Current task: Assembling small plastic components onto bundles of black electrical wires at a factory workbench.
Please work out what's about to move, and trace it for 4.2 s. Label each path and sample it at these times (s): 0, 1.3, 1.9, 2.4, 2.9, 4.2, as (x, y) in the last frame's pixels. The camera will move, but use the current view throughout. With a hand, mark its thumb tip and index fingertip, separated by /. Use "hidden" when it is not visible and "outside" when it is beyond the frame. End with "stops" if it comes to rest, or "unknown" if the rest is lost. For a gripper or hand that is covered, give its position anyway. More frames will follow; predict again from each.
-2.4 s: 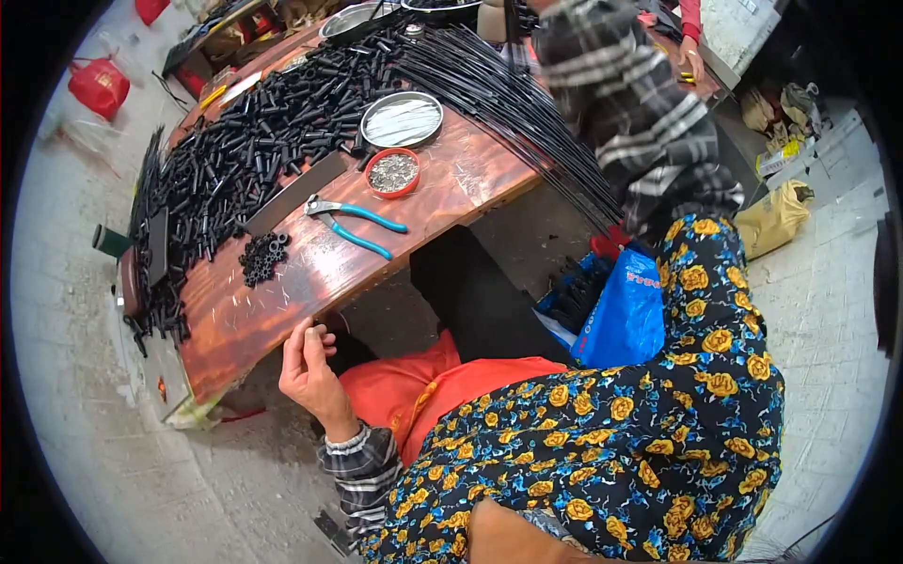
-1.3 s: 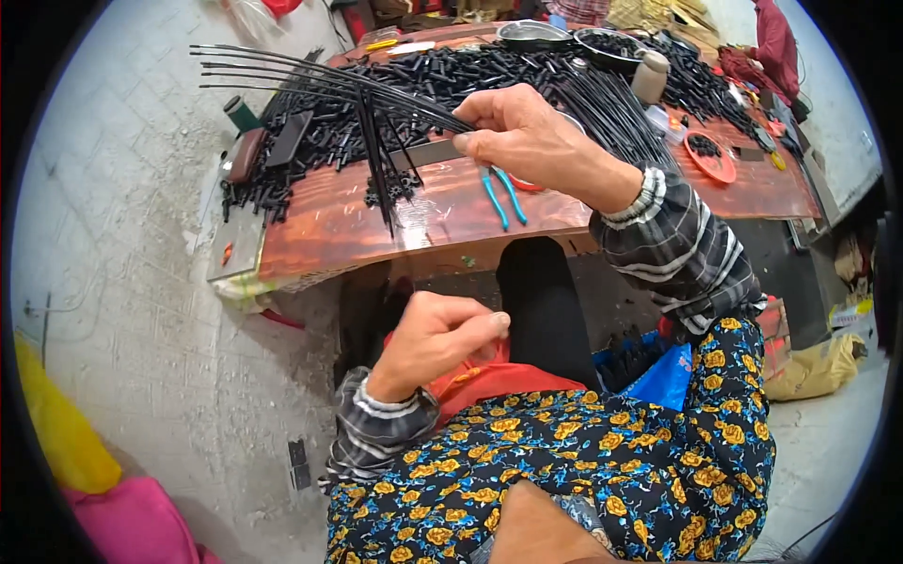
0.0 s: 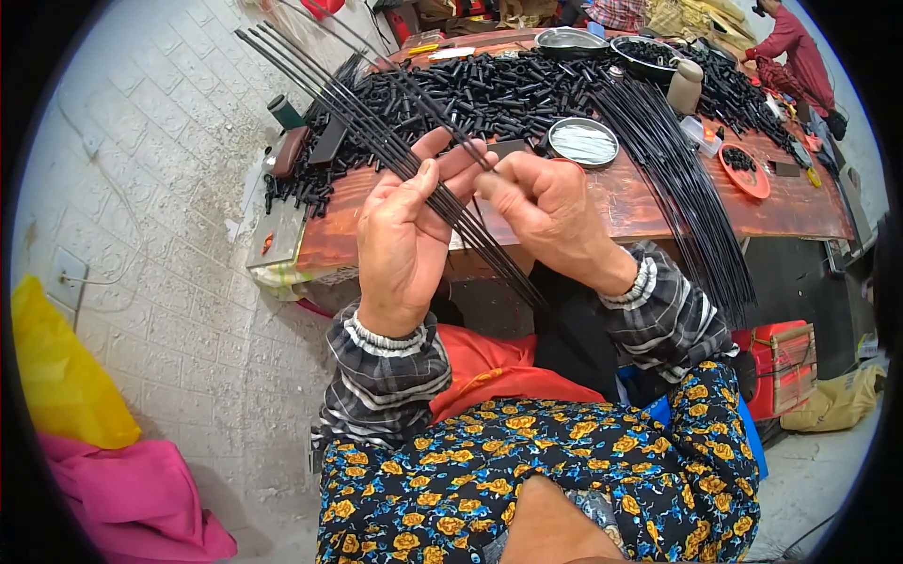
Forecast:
bundle of thin black rods: (402, 162) (425, 189) (444, 159) (424, 134) (472, 184) (214, 247)
left hand: (423, 161)/(446, 135) (435, 179)/(460, 140) (468, 147)/(485, 112) (467, 133)/(493, 111) (420, 117)/(465, 99) (159, 207)/(170, 169)
right hand: (481, 190)/(491, 200) (649, 183)/(652, 182) (691, 98)/(686, 97) (514, 121)/(518, 108) (486, 166)/(500, 184) (663, 169)/(668, 181)

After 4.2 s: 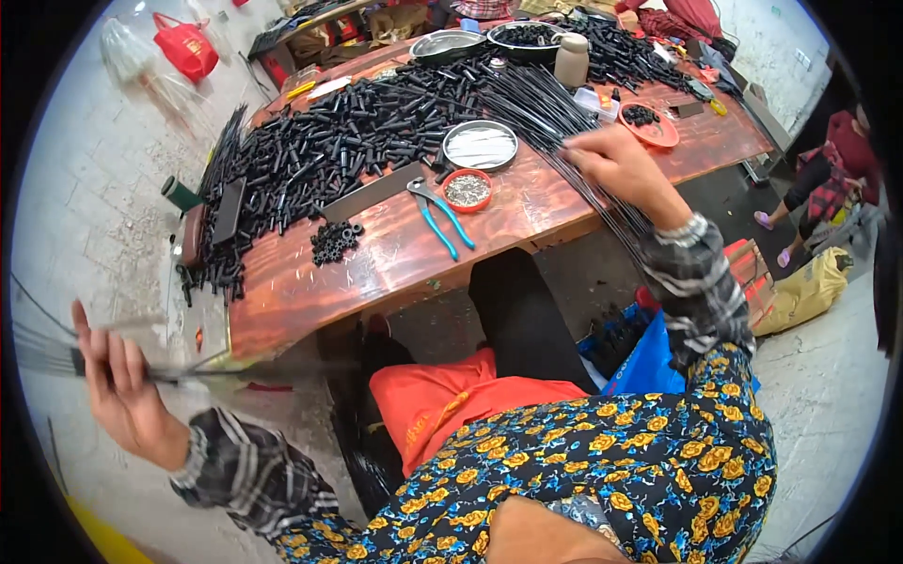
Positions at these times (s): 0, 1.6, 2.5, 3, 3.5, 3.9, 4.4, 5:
bundle of thin black rods: (148, 372) (199, 344) (261, 228) (304, 199) (338, 191) (341, 193) (344, 188) (348, 186)
left hand: (84, 347)/(81, 300) (165, 315)/(175, 260) (267, 196)/(297, 171) (305, 175)/(333, 138) (339, 159)/(369, 128) (346, 159)/(376, 128) (351, 152)/(381, 122) (359, 150)/(388, 121)
right hand: (573, 154)/(580, 163) (574, 104)/(579, 111) (319, 228)/(317, 199) (383, 272)/(375, 283) (411, 269)/(389, 280) (414, 224)/(416, 228) (427, 203)/(435, 210) (417, 215)/(426, 221)

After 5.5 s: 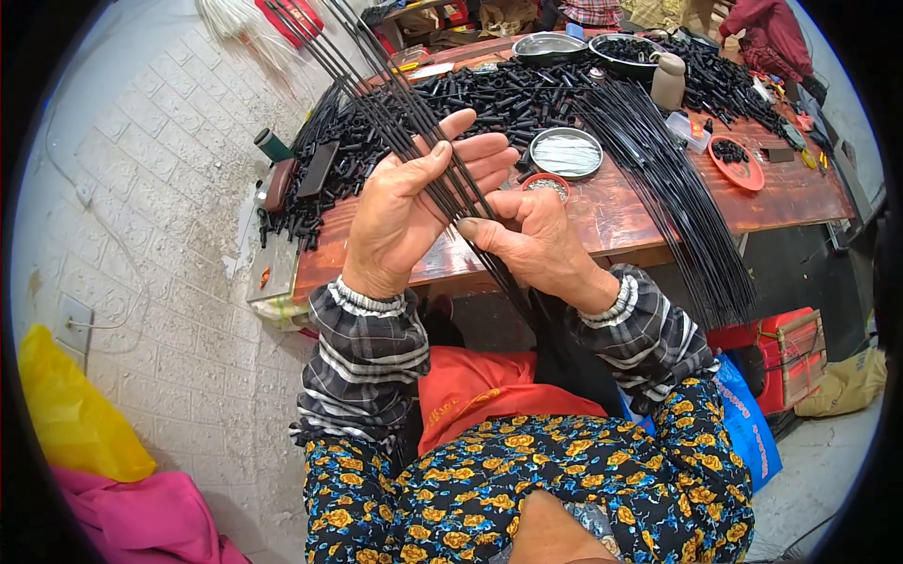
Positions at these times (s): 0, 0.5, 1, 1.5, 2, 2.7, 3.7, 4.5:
bundle of thin black rods: (429, 162) (440, 155) (439, 162) (435, 164) (455, 181) (434, 206) (438, 248) (455, 249)
left hand: (439, 138)/(468, 116) (438, 136)/(475, 115) (444, 133)/(479, 121) (435, 119)/(463, 107) (458, 145)/(482, 125) (437, 165)/(465, 131) (421, 251)/(429, 234) (433, 185)/(447, 186)
right hand: (468, 228)/(468, 235) (478, 215)/(474, 224) (462, 245)/(457, 251) (456, 247)/(436, 256) (479, 253)/(457, 256) (468, 314)/(474, 319) (483, 304)/(482, 296) (489, 321)/(488, 308)

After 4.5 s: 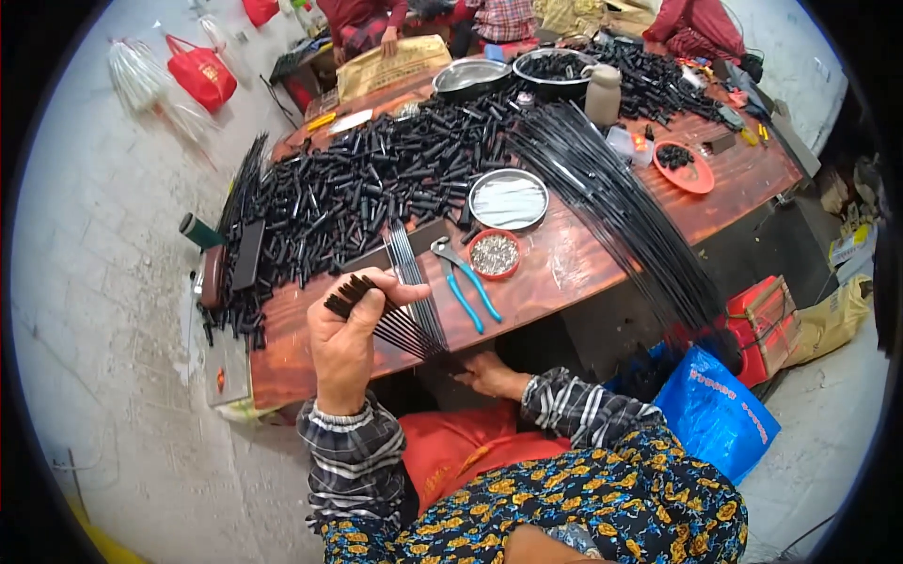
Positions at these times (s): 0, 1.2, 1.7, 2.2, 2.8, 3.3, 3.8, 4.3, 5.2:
thin silver wire: hidden (511, 180) (402, 257) (386, 256) (390, 252) (381, 246) (386, 244) (387, 243) (380, 247)
left hand: (376, 289)/(392, 283) (382, 260)/(394, 241) (381, 269)/(397, 251) (383, 269)/(401, 254) (389, 269)/(407, 253) (389, 265)/(406, 249) (395, 260)/(413, 245) (406, 264)/(417, 244) (403, 260)/(418, 251)
right hand: (457, 380)/(454, 367) (512, 176)/(510, 176) (439, 248)/(421, 241) (426, 251)/(397, 249) (425, 235)/(394, 237) (435, 228)/(400, 230) (434, 222)/(402, 230) (432, 220)/(401, 227) (415, 228)/(393, 228)

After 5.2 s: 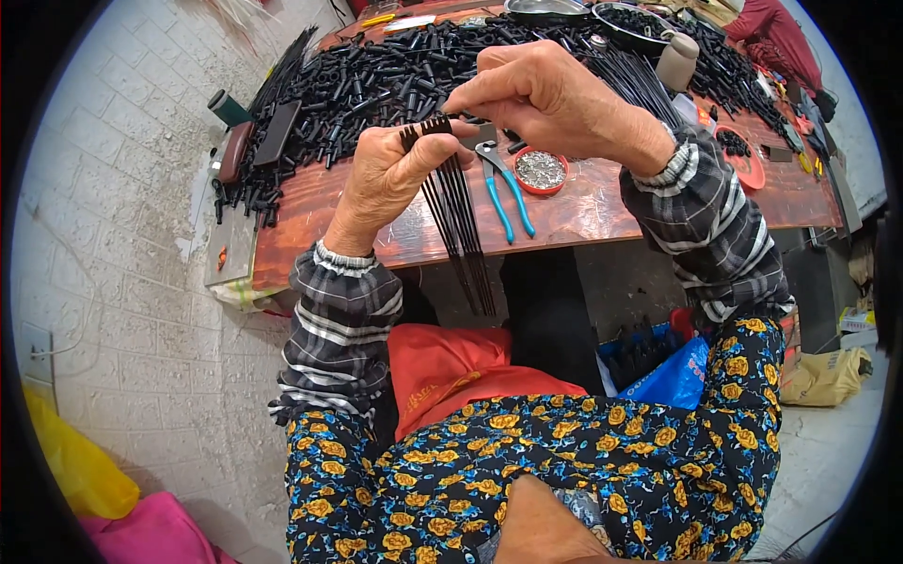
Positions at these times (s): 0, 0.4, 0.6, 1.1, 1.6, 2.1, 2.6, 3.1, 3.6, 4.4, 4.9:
bundle of thin black rods: (453, 214) (454, 211) (458, 212) (459, 215) (447, 210) (431, 237) (462, 277) (461, 273) stops
thin silver wire: (435, 120) (437, 119) (436, 117) (417, 128) (408, 127) (427, 275) (441, 365) (417, 366) (390, 367) (368, 330) (355, 305)
thin silver wire: hidden hidden hidden hidden hidden hidden hidden (564, 122) (468, 129) (449, 131) (460, 128)
left hand: (457, 137)/(471, 138) (459, 132)/(474, 134) (463, 129)/(477, 134) (463, 134)/(476, 145) (443, 128)/(458, 124) (473, 198)/(462, 153) (481, 199)/(462, 155) unknown
right hand: (477, 109)/(454, 103) (484, 107)/(456, 104) (482, 101)/(458, 100) (461, 106)/(419, 67) (435, 240)/(435, 220) (433, 269)/(417, 243) (509, 199)/(506, 186) (575, 119)/(573, 116) (489, 131)/(475, 125) (485, 135)/(457, 129) (483, 126)/(472, 125)

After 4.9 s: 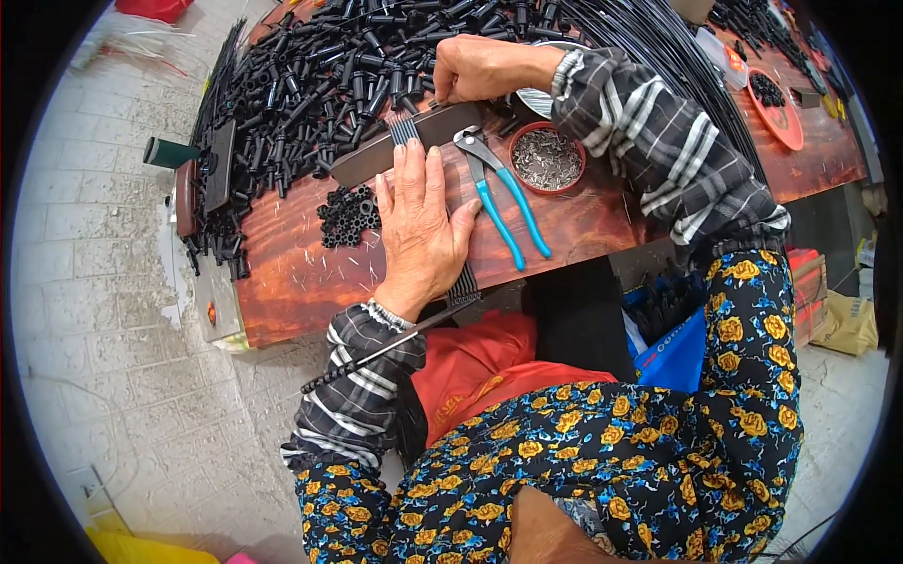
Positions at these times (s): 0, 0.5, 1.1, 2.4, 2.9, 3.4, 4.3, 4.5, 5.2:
thin silver wire: (353, 367) (391, 433) hidden hidden hidden (358, 425) (364, 424) stops
thin silver wire: (427, 107) (417, 114) (406, 105) (421, 106) (420, 112) (416, 113) (414, 111) stops
right hand: (457, 99)/(442, 98) (445, 109)/(424, 110) (419, 110)/(407, 93) (448, 92)/(433, 91) (459, 93)/(427, 100) (461, 101)/(427, 105) (461, 92)/(422, 103) (454, 94)/(416, 104) (439, 97)/(411, 103)

